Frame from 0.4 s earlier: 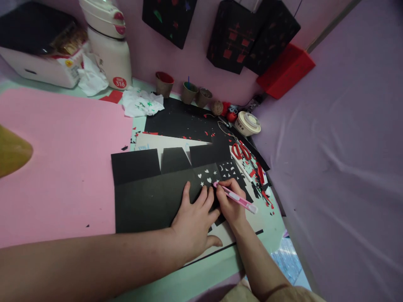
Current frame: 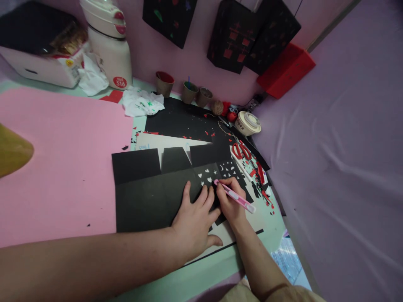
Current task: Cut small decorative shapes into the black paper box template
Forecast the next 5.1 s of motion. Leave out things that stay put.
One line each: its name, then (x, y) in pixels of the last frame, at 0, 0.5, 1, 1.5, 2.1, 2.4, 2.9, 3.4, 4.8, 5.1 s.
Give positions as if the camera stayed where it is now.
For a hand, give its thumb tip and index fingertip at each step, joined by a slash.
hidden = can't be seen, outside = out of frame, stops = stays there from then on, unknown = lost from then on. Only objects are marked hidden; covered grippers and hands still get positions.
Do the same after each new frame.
pink pen-style craft knife: (234, 196) (236, 197) (236, 195) (236, 196) (235, 195) (235, 195) (237, 193) (239, 190) (237, 177) (238, 176)
right hand: (219, 184)/(219, 186) (219, 186)/(220, 188) (220, 184)/(220, 187) (219, 184)/(220, 188) (220, 184)/(220, 186) (219, 184)/(220, 187) (221, 183)/(221, 185) (224, 183)/(222, 182) (223, 180)/(228, 181) (223, 179)/(228, 180)

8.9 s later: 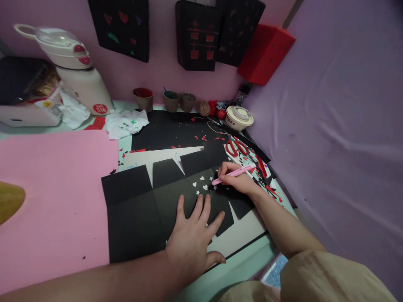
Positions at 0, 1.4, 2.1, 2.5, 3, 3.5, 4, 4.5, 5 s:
pink pen-style craft knife: (232, 174) (231, 178) (222, 172) (221, 173) (223, 172) (224, 181) (227, 194) stops
left hand: (231, 259)/(224, 213) (223, 218)/(216, 199) (225, 221)/(216, 202) (224, 220)/(216, 202) (224, 220)/(216, 202) (229, 226)/(216, 200) (212, 221)/(208, 201) stops
right hand: (217, 177)/(224, 178) (219, 186)/(216, 180) (212, 185)/(214, 182) (210, 185)/(213, 183) (211, 183)/(215, 181) (208, 185)/(209, 183) (211, 193)/(214, 197) stops

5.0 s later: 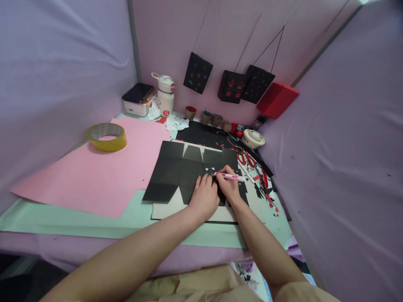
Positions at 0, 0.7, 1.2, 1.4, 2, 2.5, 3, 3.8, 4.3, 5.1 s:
pink pen-style craft knife: (229, 176) (236, 169) (251, 172) (254, 172) (252, 171) (251, 172) (276, 178) (233, 187) stops
left hand: (215, 193)/(216, 182) (215, 192)/(215, 187) (229, 199)/(229, 198) (244, 233)/(239, 234) (243, 227)/(236, 227) (216, 222)/(217, 191) (211, 231)/(214, 197) (215, 236)/(217, 196) stops
right hand: (219, 173)/(220, 176) (228, 165)/(229, 166) (243, 162)/(242, 162) (246, 161)/(245, 161) (242, 161)/(240, 162) (242, 161)/(239, 162) (273, 165)/(270, 167) (220, 178)/(221, 180) stops

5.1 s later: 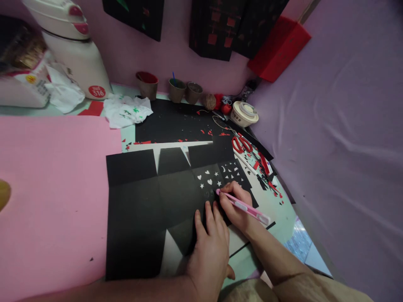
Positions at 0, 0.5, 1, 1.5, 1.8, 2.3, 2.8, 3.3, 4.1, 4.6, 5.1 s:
pink pen-style craft knife: (243, 206) (244, 207) (242, 205) (240, 203) (240, 204) (240, 204) (241, 204) (240, 204) (240, 203) (241, 204) (245, 189)

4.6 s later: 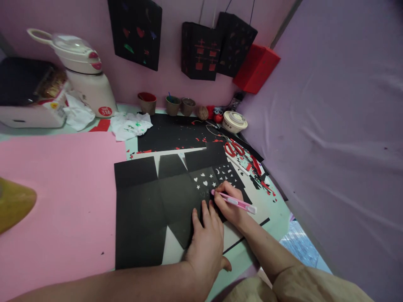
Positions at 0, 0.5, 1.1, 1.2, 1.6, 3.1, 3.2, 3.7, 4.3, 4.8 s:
pink pen-style craft knife: (234, 200) (236, 187) (236, 191) (236, 191) (235, 191) (237, 192) stops
right hand: (215, 193)/(218, 198) (217, 187)/(219, 187) (217, 188)/(219, 191) (217, 188)/(219, 191) (217, 189)/(219, 191) (218, 190)/(222, 193) (217, 189)/(221, 192) (216, 190)/(220, 194) stops

